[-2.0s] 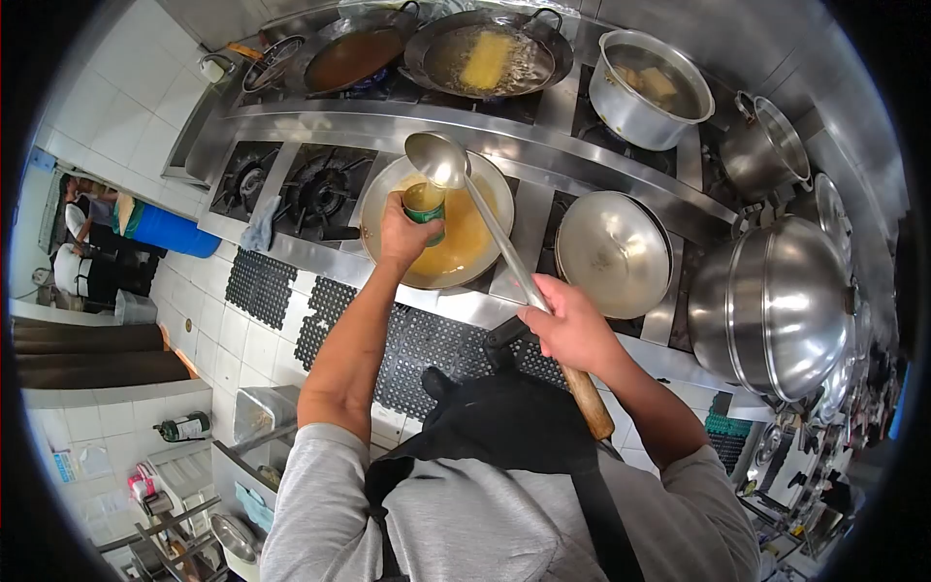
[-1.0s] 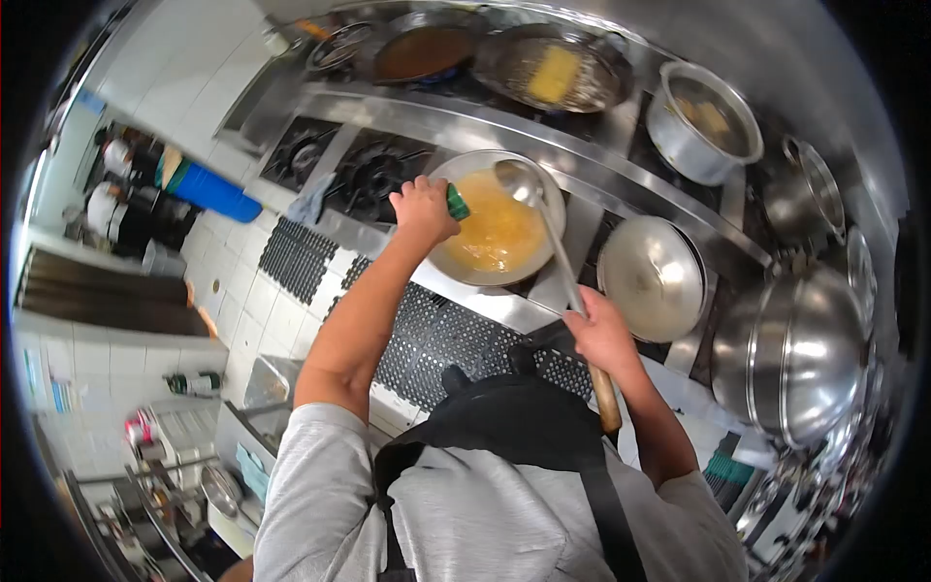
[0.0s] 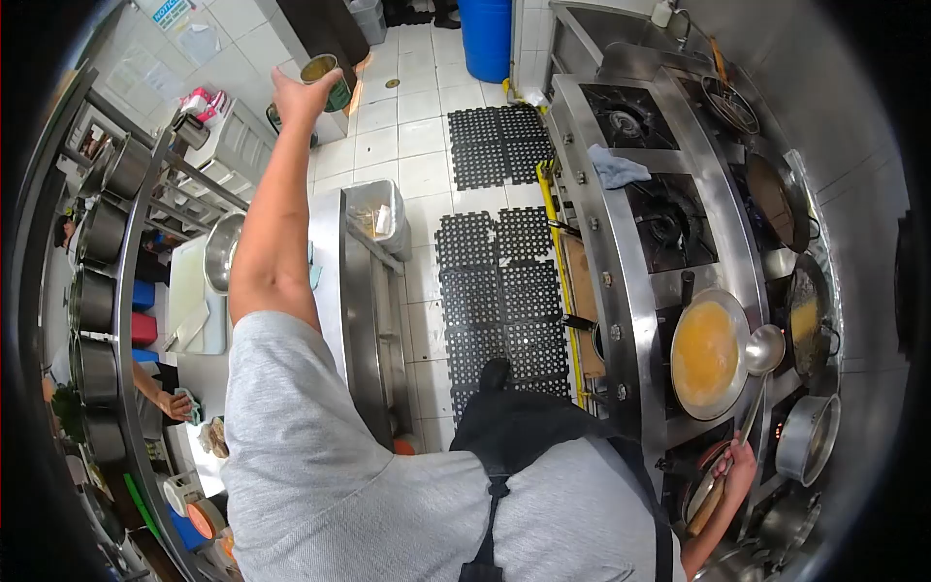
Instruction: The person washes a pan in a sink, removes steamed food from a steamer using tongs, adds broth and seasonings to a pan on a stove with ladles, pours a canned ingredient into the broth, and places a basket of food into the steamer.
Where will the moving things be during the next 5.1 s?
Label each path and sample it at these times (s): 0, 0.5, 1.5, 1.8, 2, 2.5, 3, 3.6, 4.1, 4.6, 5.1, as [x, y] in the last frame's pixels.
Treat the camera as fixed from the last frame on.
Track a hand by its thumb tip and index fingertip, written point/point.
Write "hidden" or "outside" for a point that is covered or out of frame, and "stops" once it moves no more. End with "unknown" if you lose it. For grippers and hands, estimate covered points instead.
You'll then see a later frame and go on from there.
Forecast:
long steel ladle with wooden handle: [751, 415] [751, 401] [739, 412] [740, 423] [730, 428] [724, 438] [730, 448] [740, 449] [732, 451] [734, 448] [734, 410]
green-labelled tin can: [226, 428] [226, 428] [226, 428] [225, 427] [228, 422] [209, 419] [575, 368] [727, 357] [725, 356] [735, 343] [728, 334]
left hand: [342, 74]/[282, 67] [241, 159]/[200, 162] [235, 451]/[216, 454] [236, 430]/[222, 423] [233, 421]/[221, 415] [218, 417]/[203, 401] [577, 391]/[575, 337] [716, 370]/[730, 336] [714, 358]/[729, 339] [724, 340]/[735, 327] [718, 330]/[731, 318]
right hand: [738, 441]/[737, 432] [740, 425]/[738, 418] [735, 410]/[733, 418] [741, 424]/[737, 423] [730, 435]/[725, 438] [718, 439]/[715, 449] [718, 461]/[717, 452] [716, 483]/[713, 484] [714, 477]/[714, 473] [714, 476]/[716, 470] [722, 423]/[717, 425]

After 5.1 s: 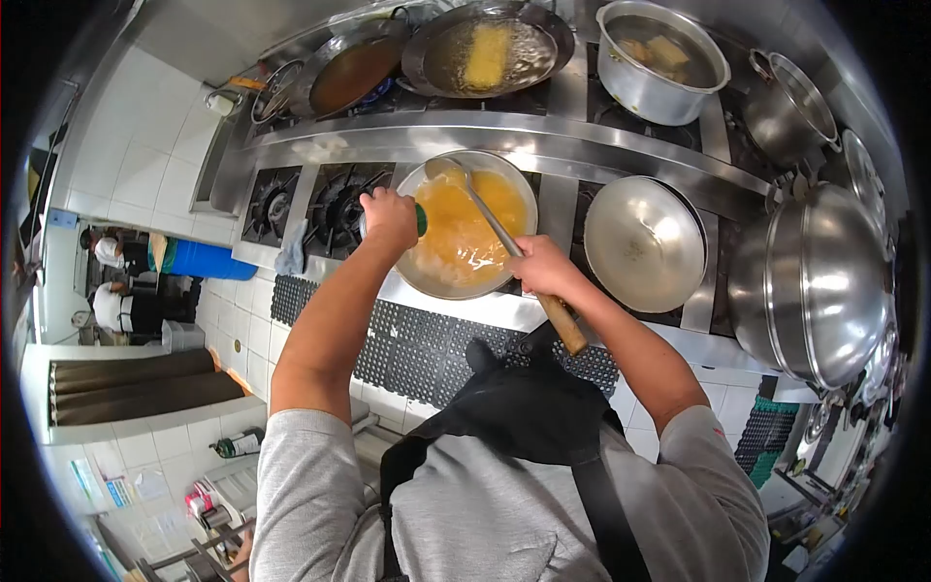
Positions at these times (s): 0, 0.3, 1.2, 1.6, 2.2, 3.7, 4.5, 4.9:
long steel ladle with wooden handle: [502, 237] [493, 240] [534, 277] [527, 242] [504, 242] [596, 272] [472, 249] [467, 277]
green-labelled tin can: [416, 220] [410, 224] [409, 213] [429, 221] [421, 214] [348, 237] [224, 420] hidden
left hand: [404, 237]/[403, 209] [398, 241]/[397, 214] [412, 234]/[397, 197] [438, 238]/[414, 207] [439, 227]/[408, 201] [365, 251]/[334, 213] [232, 412]/[221, 423] [299, 393]/[288, 388]
right hand: [508, 263]/[513, 265] [499, 259]/[494, 262] [554, 301]/[541, 307] [539, 282]/[531, 279] [531, 319]/[526, 301] [598, 346]/[588, 320] [480, 320]/[495, 289] [395, 337]/[401, 301]

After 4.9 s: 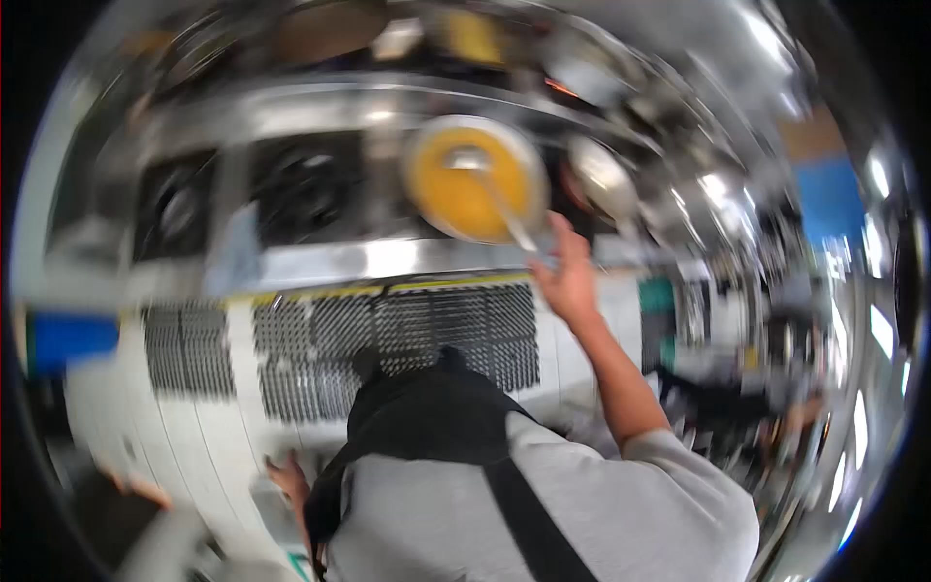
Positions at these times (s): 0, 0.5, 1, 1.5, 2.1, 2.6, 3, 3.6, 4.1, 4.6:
bamboo basket of food: hidden [566, 514] [566, 514] [567, 522] [619, 489] [739, 333] [717, 209] hidden hidden hidden
domed steel steamer lid: [713, 204] [713, 204] [713, 204] [713, 204] [713, 204] [723, 185] [723, 138] [717, 186] stops
left hand: [289, 455]/[266, 458] [488, 307]/[476, 296] [622, 378]/[614, 378] [651, 389]/[645, 385] [754, 224]/[755, 215] [763, 165]/[759, 160] [759, 117]/[751, 115] [760, 169]/[758, 162] [740, 252]/[732, 244] [638, 334]/[628, 328]
right hand: [539, 264]/[560, 219] [697, 451]/[718, 452] [588, 534]/[574, 537] [563, 533]/[554, 531] [626, 507]/[622, 506] [763, 338]/[759, 343] [740, 227]/[737, 233] [759, 246]/[754, 246] [739, 237]/[737, 235] [743, 236]/[740, 237]

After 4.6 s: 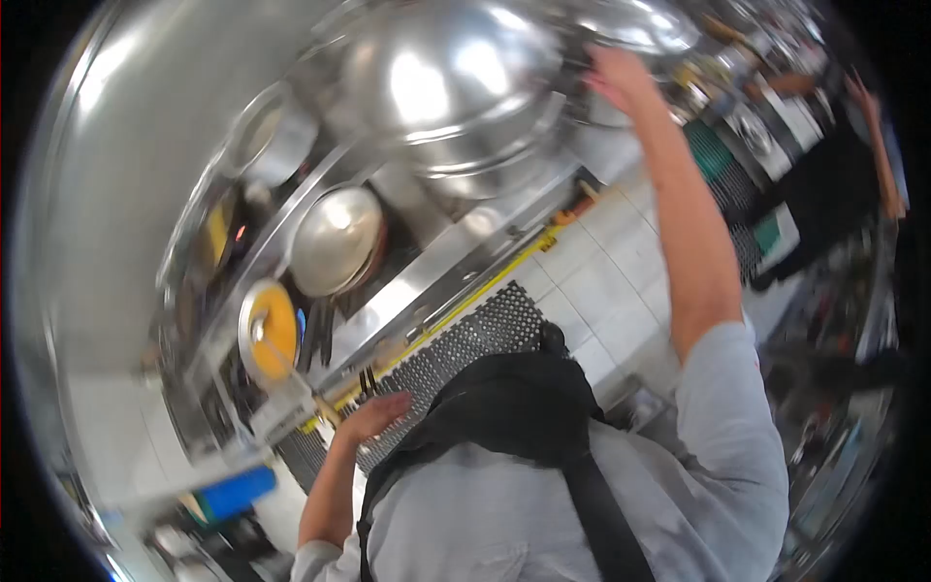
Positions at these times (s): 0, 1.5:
left hand: [403, 413]/[408, 402] [414, 504]/[418, 506]
right hand: [589, 52]/[589, 59] [337, 297]/[329, 323]

